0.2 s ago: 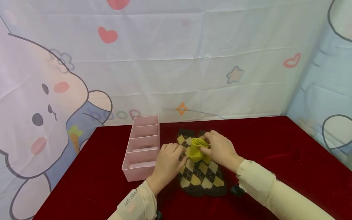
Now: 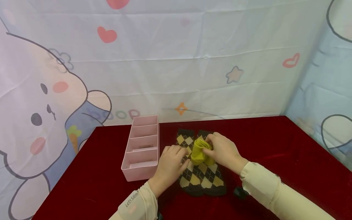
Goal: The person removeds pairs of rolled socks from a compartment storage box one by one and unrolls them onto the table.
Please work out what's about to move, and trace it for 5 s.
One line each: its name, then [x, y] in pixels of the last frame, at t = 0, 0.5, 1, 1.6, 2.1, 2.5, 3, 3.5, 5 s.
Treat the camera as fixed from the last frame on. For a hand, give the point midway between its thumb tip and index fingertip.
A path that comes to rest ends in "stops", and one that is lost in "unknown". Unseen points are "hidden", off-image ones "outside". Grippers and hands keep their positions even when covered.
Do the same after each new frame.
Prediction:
yellow sock with cartoon face: [200, 152] [210, 160] [221, 169] [231, 173] [237, 173] [237, 174] [236, 173] [236, 172] [233, 168]
yellow sock with cartoon face: [200, 153] [209, 161] [221, 171] [231, 173] [237, 173] [237, 174] [236, 173] [236, 172] [233, 168]
left hand: [186, 154] [191, 158] [197, 163] [212, 168] [221, 172] [222, 170] [222, 170] [225, 177] [225, 180]
right hand: [203, 145] [211, 153] [221, 161] [231, 165] [236, 164] [239, 164] [235, 167] [235, 167] [228, 150]

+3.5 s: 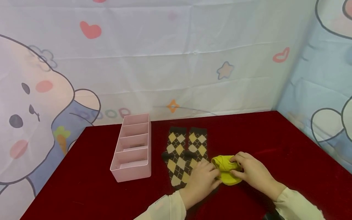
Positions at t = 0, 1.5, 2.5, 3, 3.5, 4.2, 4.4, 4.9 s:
yellow sock with cartoon face: [227, 169] [225, 165] [224, 164] [224, 165] [224, 162] stops
yellow sock with cartoon face: [227, 169] [225, 165] [224, 164] [224, 165] [224, 162] stops
right hand: [226, 164] [220, 147] [218, 148] [216, 147] [217, 144] [214, 141] [214, 141] [214, 138]

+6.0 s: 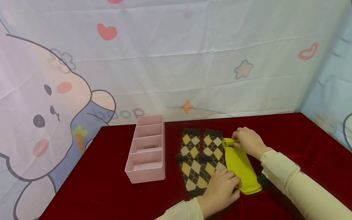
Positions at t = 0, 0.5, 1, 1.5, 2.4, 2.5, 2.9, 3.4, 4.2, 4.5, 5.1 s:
yellow sock with cartoon face: [240, 166] [240, 165] [240, 164] [240, 163] [239, 161] stops
yellow sock with cartoon face: [240, 166] [239, 165] [238, 164] [239, 163] [237, 163] [236, 163] [236, 162] [237, 162] [237, 161] [238, 158] [238, 158]
right hand: [229, 140] [228, 137] [227, 135] [228, 140] [229, 133] [228, 131] stops

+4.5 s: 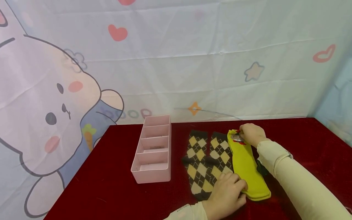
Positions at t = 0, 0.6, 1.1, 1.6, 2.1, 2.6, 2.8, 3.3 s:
yellow sock with cartoon face: [246, 165] [246, 163] [247, 157] [258, 158] [265, 161] [268, 164] [268, 165] [268, 168]
left hand: [239, 187] [238, 185] [242, 181] [254, 181] [264, 185] [267, 188] [266, 189] [264, 192]
right hand: [236, 133] [236, 132] [240, 127] [247, 127] [253, 129] [255, 132] [255, 133] [254, 135]

